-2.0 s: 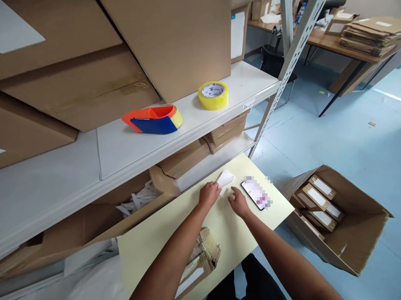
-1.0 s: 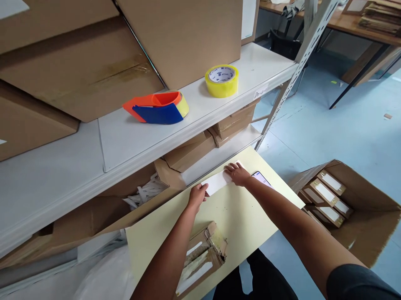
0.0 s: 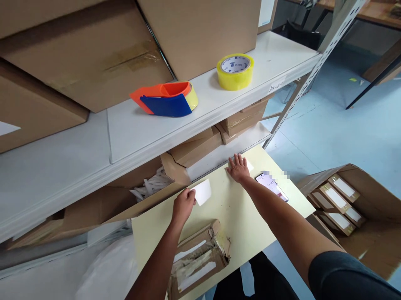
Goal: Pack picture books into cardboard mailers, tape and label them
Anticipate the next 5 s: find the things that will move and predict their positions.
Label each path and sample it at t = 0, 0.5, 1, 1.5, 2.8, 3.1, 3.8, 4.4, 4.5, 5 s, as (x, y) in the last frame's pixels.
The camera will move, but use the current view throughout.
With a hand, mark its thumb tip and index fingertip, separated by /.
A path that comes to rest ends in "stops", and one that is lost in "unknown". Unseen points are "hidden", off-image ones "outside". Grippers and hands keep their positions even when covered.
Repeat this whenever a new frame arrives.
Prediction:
white adhesive label: (201, 193) (206, 256) outside hidden outside outside outside outside outside outside
label backing paper: hidden hidden hidden hidden hidden outside (139, 189) hidden hidden hidden
left hand: (196, 192)/(195, 200) (170, 281)/(186, 282) outside unknown
right hand: (227, 167)/(230, 157) (236, 233)/(227, 215) outside/(237, 288) outside outside outside (140, 192)/(140, 192) outside outside outside/(209, 287)

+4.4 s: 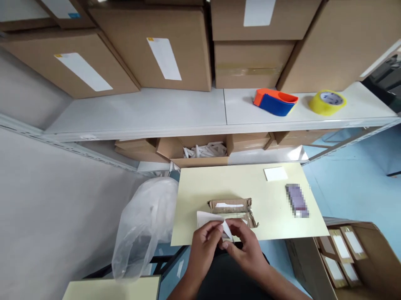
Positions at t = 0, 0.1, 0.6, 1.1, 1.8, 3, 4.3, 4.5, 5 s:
white adhesive label: (211, 221) (217, 227) (232, 231) (230, 211) (230, 211) (228, 210) (228, 210) (226, 204) (225, 209)
left hand: (223, 224)/(226, 228) (234, 234)/(237, 233) (226, 233)/(222, 234) (222, 217)/(221, 214) (220, 216)/(221, 212) (217, 218)/(215, 209) (224, 227)/(232, 208) (223, 227)/(231, 209) (221, 226)/(219, 206)
right hand: (225, 243)/(223, 225) (237, 238)/(234, 228) (254, 234)/(248, 226) (248, 216)/(243, 203) (245, 217)/(242, 205) (243, 227)/(237, 214) (237, 225)/(234, 206) (235, 224)/(230, 207) (235, 230)/(236, 212)

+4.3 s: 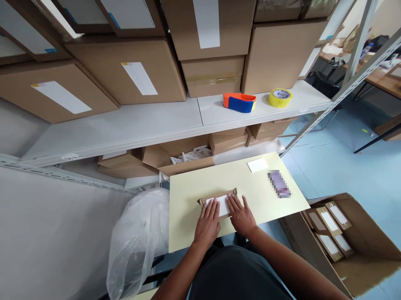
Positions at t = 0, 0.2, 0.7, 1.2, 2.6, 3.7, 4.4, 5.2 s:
white adhesive label: (221, 206) (218, 201) (217, 206) (216, 207) (347, 240) (334, 246) (334, 246) hidden
taped cardboard mailer: (219, 206) (219, 206) (215, 207) (215, 206) (361, 241) (334, 247) (334, 247) hidden
left hand: (217, 220)/(221, 201) (216, 220)/(220, 202) (213, 219)/(209, 201) (205, 201)/(195, 193) (367, 230)/(365, 218) (273, 228)/(269, 225) (213, 237)/(211, 224) (231, 239)/(216, 224)
right hand: (228, 215)/(223, 198) (226, 215)/(219, 200) (227, 219)/(225, 203) (230, 200)/(231, 191) outside/(391, 262) (329, 251)/(321, 247) (255, 216)/(253, 209) (253, 216)/(251, 210)

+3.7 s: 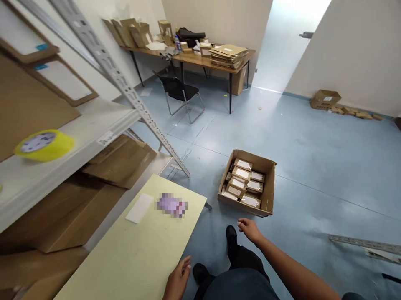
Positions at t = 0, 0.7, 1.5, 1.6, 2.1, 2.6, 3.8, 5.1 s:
left hand: (190, 264)/(192, 257) outside outside outside outside unknown
right hand: (238, 223)/(236, 222) (163, 281)/(162, 270) (170, 273)/(171, 263) unknown

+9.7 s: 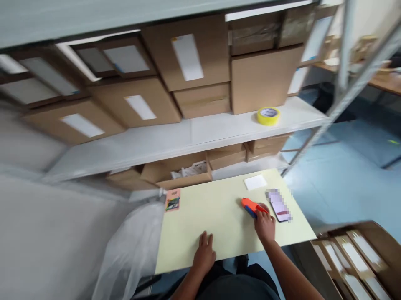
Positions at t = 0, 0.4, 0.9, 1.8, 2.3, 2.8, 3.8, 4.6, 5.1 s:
small pink picture book: (173, 200) (173, 200) (173, 200) (173, 200) (173, 200) (173, 200) (172, 201) (204, 233) (208, 231)
white foam wrapping sheet: hidden hidden hidden (141, 249) (185, 253) (203, 249) (209, 238) (210, 237) (218, 233)
left hand: (214, 253)/(213, 235) (161, 260)/(165, 248) (150, 253)/(149, 252) (110, 255)/(129, 248) unknown
right hand: (257, 218)/(254, 210) (244, 236)/(245, 229) (166, 265)/(170, 261) (151, 245)/(159, 240) (192, 222)/(195, 220) (221, 219)/(222, 224) (230, 233)/(230, 235) (228, 233)/(229, 235) (232, 232)/(233, 236)

